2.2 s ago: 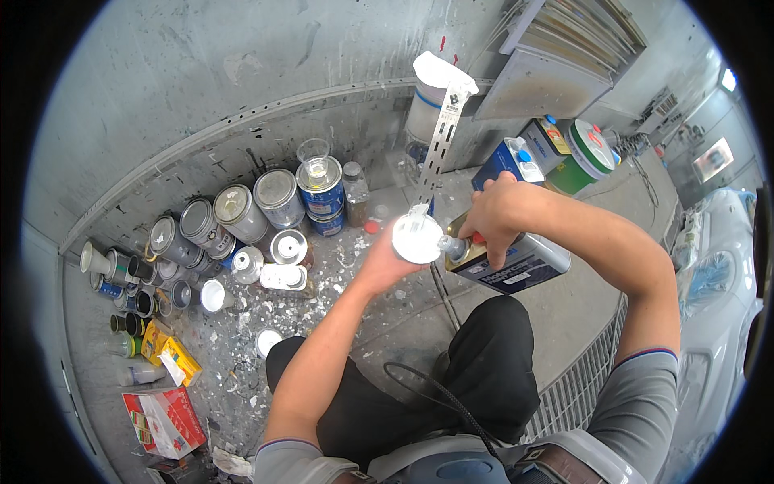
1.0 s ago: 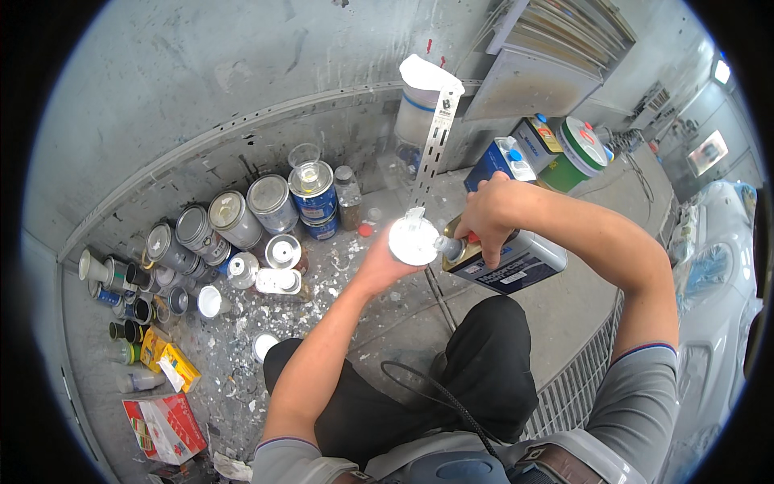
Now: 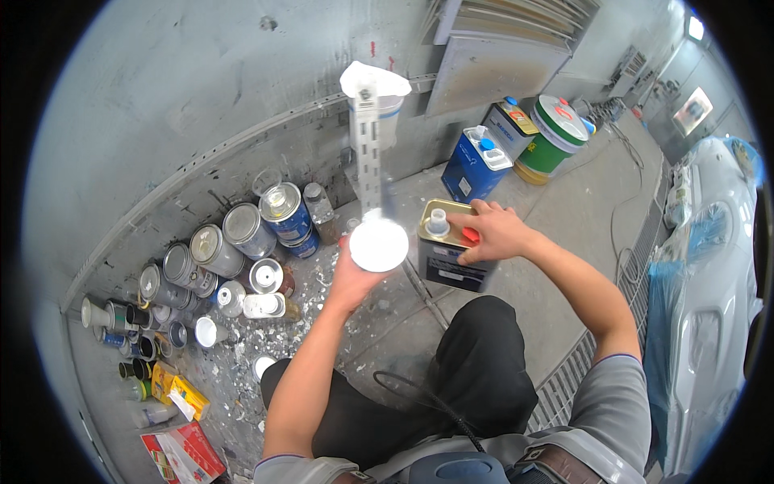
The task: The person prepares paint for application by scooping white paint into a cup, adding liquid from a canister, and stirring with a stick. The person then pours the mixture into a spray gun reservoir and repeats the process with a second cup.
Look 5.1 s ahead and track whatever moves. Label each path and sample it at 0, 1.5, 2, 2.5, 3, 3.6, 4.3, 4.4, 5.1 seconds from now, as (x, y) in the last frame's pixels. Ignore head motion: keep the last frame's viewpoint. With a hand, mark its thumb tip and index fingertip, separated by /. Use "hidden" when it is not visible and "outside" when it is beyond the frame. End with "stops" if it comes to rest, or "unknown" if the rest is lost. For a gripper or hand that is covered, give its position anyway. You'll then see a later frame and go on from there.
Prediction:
cup of white paint: (379, 246) (351, 267) (395, 259) (424, 256) (432, 250) (436, 245) (440, 244) (443, 241) (422, 235)
slotted metal stirring stick: (368, 151) (314, 165) (386, 159) (427, 157) (444, 154) (451, 151) (455, 152) (458, 150) (417, 126)
dark canister with gold top and red cap: (457, 247) (423, 199) stops
blue canister with blue cap: (474, 166) (478, 178) (540, 228) (531, 247) (531, 252) (534, 255) (535, 254) (535, 253) (484, 183)
left hand: (395, 269)/(368, 228) (376, 288)/(341, 250) (412, 282)/(386, 240) (440, 280)/(419, 234) (447, 272)/(426, 227) (451, 269)/(431, 222) (455, 265)/(435, 221) (457, 263)/(437, 219) (439, 265)/(408, 211)
right hand: (463, 264)/(446, 218) (480, 178)/(490, 149) (551, 233)/(527, 191) (534, 271)/(499, 238) (526, 270)/(490, 241) (524, 271)/(492, 241) (525, 268)/(492, 239) (528, 266)/(493, 237) (481, 183)/(489, 153)

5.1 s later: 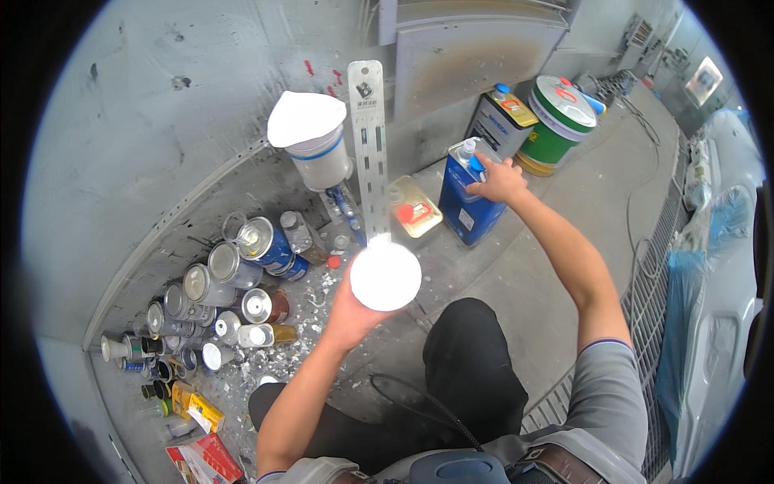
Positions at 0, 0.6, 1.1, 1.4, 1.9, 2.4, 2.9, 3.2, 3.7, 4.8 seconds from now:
cup of white paint: (386, 277) (349, 297) (332, 307) (317, 306) (299, 304) (295, 299) (295, 297) (297, 300) (296, 295) (296, 291)
slotted metal stirring stick: (371, 151) (324, 172) (287, 205) (290, 240) (279, 268) (265, 241) (263, 237) (267, 234) (274, 229) (261, 233)
blue canister with blue cap: (472, 194) (452, 181) (409, 201) stops
left hand: (404, 311)/(371, 250) (369, 324)/(337, 271) (350, 332)/(323, 279) (337, 328)/(310, 280) (320, 323)/(288, 278) (315, 320)/(283, 278) (315, 315)/(286, 276) (316, 318)/(287, 277) (317, 313)/(288, 274) (316, 309)/(288, 271)
right hand: (469, 193)/(476, 156) (450, 167)/(467, 139) (276, 245)/(277, 239) (283, 296)/(278, 283) (274, 309)/(260, 299) (265, 287)/(266, 276) (259, 286)/(267, 278) (261, 280)/(263, 269) (271, 281)/(282, 275) (255, 279)/(265, 272)

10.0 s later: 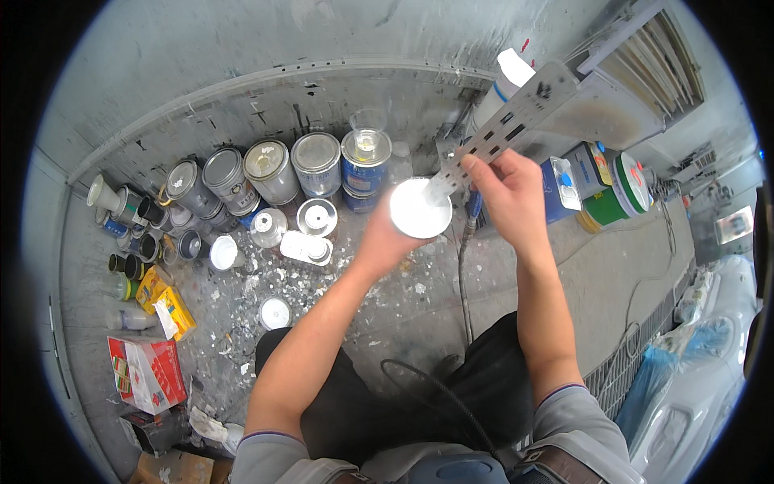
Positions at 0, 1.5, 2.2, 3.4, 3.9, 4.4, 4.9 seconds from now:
slotted metal stirring stick: (504, 127) (502, 125) (497, 122) (484, 134) (487, 140) (492, 126) (498, 123)
right hand: (465, 162)/(462, 159) (465, 158)/(464, 157) (460, 157)/(460, 156) (445, 171)/(446, 173) (449, 177)/(447, 173) (456, 161)/(456, 160) (457, 152)/(459, 155)

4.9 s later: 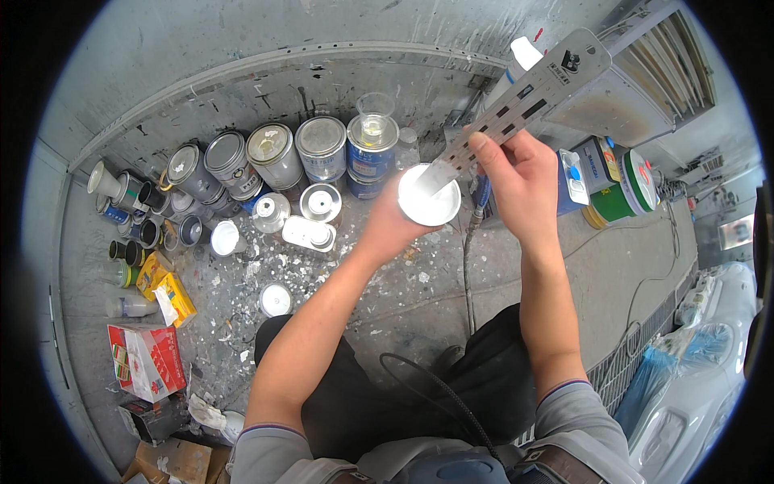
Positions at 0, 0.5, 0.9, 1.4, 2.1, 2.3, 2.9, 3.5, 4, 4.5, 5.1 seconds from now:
cup of white paint: (429, 195) (426, 193) (424, 193) (426, 192) (422, 191) (423, 189) (424, 189) (421, 188) (422, 188) (411, 180) (418, 183)
slotted metal stirring stick: (513, 111) (502, 124) (504, 122) (509, 109) (503, 116) (498, 125) (491, 121) (497, 127) (508, 122) (542, 135) (595, 143)
left hand: (445, 224)/(420, 167) (446, 224)/(422, 169) (444, 220)/(423, 169) (443, 222)/(419, 167) (442, 220)/(417, 165) (444, 217)/(420, 169) (446, 219)/(424, 167) (444, 216)/(423, 168) (441, 213)/(420, 165) (433, 206)/(409, 159) (435, 210)/(409, 162)
right hand: (469, 139)/(471, 142) (460, 160)/(460, 157) (466, 155)/(466, 154) (469, 141)/(470, 144) (464, 148)/(464, 150) (454, 158)/(455, 158) (453, 161)/(454, 160) (455, 159)/(455, 158) (464, 150)/(466, 156) (543, 128)/(532, 125) (597, 140)/(586, 124)

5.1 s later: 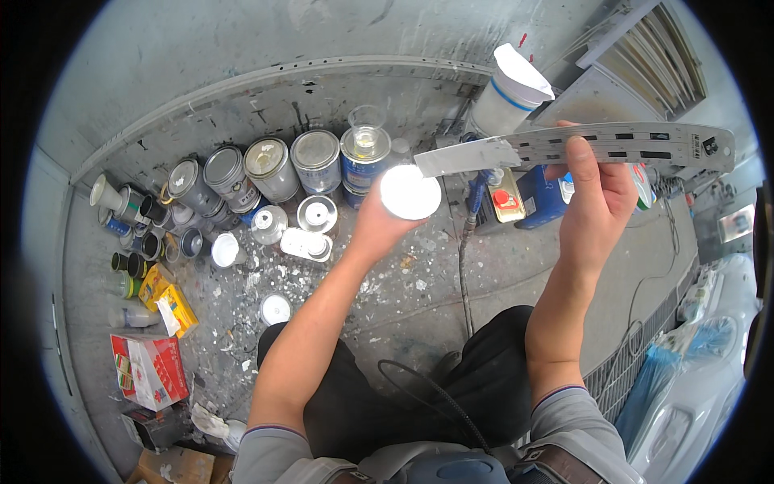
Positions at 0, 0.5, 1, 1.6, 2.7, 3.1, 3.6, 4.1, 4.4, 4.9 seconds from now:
cup of white paint: (410, 192) (413, 194) (413, 194) (416, 197) (448, 146) (478, 47) (483, 49) (490, 47) stops
slotted metal stirring stick: (574, 144) (586, 148) (589, 146) (594, 148) (644, 118) (664, 87) (653, 90) (636, 83) (625, 80) (629, 84)
left hand: (427, 218)/(401, 172) (430, 218)/(406, 173) (430, 221)/(405, 174) (430, 224)/(405, 175) (468, 177)/(442, 126) (501, 76)/(477, 39) (500, 74)/(479, 38) (501, 72)/(488, 35) (505, 69)/(491, 33) (492, 68)/(482, 28)
right hand: (576, 140)/(566, 126) (591, 143)/(576, 125) (598, 144)/(581, 127) (600, 146)/(585, 129) (615, 113)/(601, 101) (639, 71)/(627, 55) (631, 74)/(621, 61) (621, 69)/(608, 59) (613, 67)/(598, 63) (615, 69)/(599, 62)

